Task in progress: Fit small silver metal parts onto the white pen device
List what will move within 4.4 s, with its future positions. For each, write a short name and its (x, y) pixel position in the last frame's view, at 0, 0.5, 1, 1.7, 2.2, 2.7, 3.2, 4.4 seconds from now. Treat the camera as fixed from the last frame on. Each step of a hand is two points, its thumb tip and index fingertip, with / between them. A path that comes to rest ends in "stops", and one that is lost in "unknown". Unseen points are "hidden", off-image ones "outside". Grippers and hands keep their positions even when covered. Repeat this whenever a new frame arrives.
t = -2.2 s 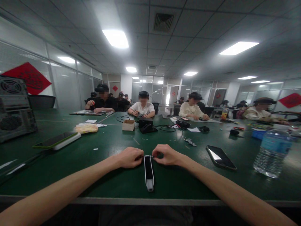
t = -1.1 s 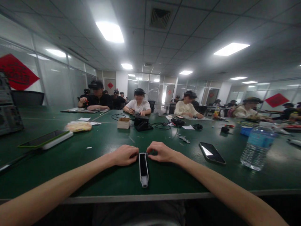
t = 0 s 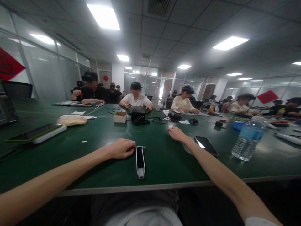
small silver metal part: hidden hidden (157, 133) (147, 144) (146, 145) stops
right hand: (169, 132)/(168, 130) (169, 132)/(169, 133) (157, 134)/(157, 134) (150, 146)/(149, 145) (150, 147)/(148, 148) (149, 146)/(147, 146) (148, 147)/(146, 147) (147, 150)/(147, 148)

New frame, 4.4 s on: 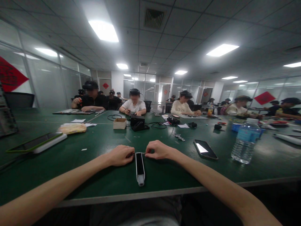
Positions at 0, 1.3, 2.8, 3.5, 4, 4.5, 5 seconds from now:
right hand: (147, 156)/(147, 155) (145, 157)/(144, 154) (177, 137)/(177, 134) (181, 139)/(181, 137) (177, 139)/(173, 134) (176, 139)/(174, 137) (174, 137)/(172, 137)

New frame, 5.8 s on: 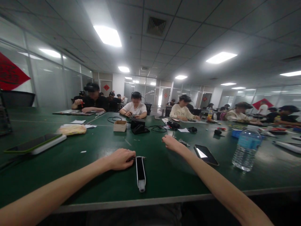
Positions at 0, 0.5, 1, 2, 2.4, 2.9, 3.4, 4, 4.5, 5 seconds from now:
small silver metal part: (163, 139) (148, 151) (148, 154) (146, 158) (147, 158) (140, 156) (138, 157) hidden hidden hidden
left hand: (132, 163)/(133, 163) (132, 163)/(133, 163) (133, 162)/(133, 163) (134, 163)/(133, 163) (134, 163)/(133, 162) (138, 156)/(138, 155) (138, 159)/(139, 157) (131, 161)/(131, 159) stops
right hand: (167, 145)/(163, 144) (152, 154)/(149, 155) (151, 156)/(148, 156) (148, 161)/(145, 161) (149, 158)/(148, 158) (142, 156)/(141, 157) (140, 157)/(139, 158) (149, 158)/(149, 158) (146, 162)/(145, 161) (145, 161)/(146, 161)

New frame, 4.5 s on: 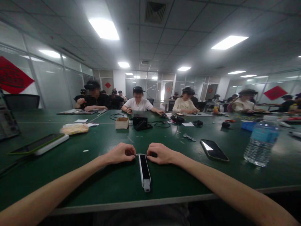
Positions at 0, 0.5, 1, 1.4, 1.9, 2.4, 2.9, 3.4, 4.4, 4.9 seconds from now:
small silver metal part: hidden hidden hidden hidden hidden hidden hidden hidden (171, 130) (143, 149)
left hand: (135, 158)/(135, 157) (134, 159)/(134, 157) (136, 158)/(136, 157) (138, 159)/(138, 157) (139, 158)/(138, 157) (138, 158)/(138, 156) (138, 158)/(138, 156) (137, 160)/(137, 157) (135, 154)/(136, 151) (138, 154)/(139, 150)
right hand: (149, 159)/(148, 158) (148, 158)/(148, 158) (148, 158)/(149, 157) (149, 158)/(149, 157) (168, 137)/(168, 137) (184, 138)/(181, 138) (181, 138)/(179, 138) (179, 138)/(179, 138) (172, 134)/(173, 135) (144, 148)/(144, 150)

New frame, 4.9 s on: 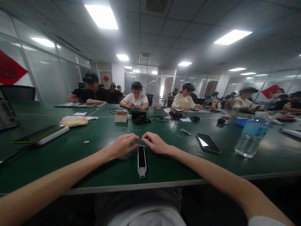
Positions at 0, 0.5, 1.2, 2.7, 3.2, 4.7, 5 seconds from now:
small silver metal part: (142, 141) (141, 144) (141, 144) (140, 147) stops
left hand: (137, 145)/(138, 141) (139, 146)/(139, 144) (139, 146)/(139, 144) (139, 148)/(138, 147) (139, 149)/(138, 148) (138, 145)/(139, 144) (137, 146)/(138, 145)
right hand: (143, 140)/(143, 141) (142, 143)/(141, 145) (141, 145)/(140, 146) (141, 148)/(141, 148) (141, 149)/(141, 150) (141, 146)/(139, 146) (140, 148)/(138, 147)

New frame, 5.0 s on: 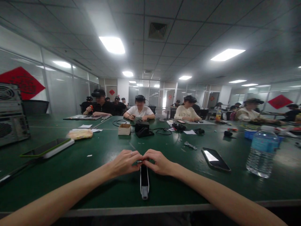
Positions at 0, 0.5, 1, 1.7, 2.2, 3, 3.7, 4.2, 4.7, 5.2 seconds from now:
left hand: (140, 161)/(142, 159) (133, 163)/(135, 161) (136, 164)/(136, 162) stops
right hand: (144, 162)/(141, 162) (153, 159)/(154, 160) (152, 164)/(154, 165) (151, 164)/(154, 165) (151, 164)/(154, 165) (151, 164)/(154, 165) (183, 142)/(183, 143) (185, 147)/(184, 145) stops

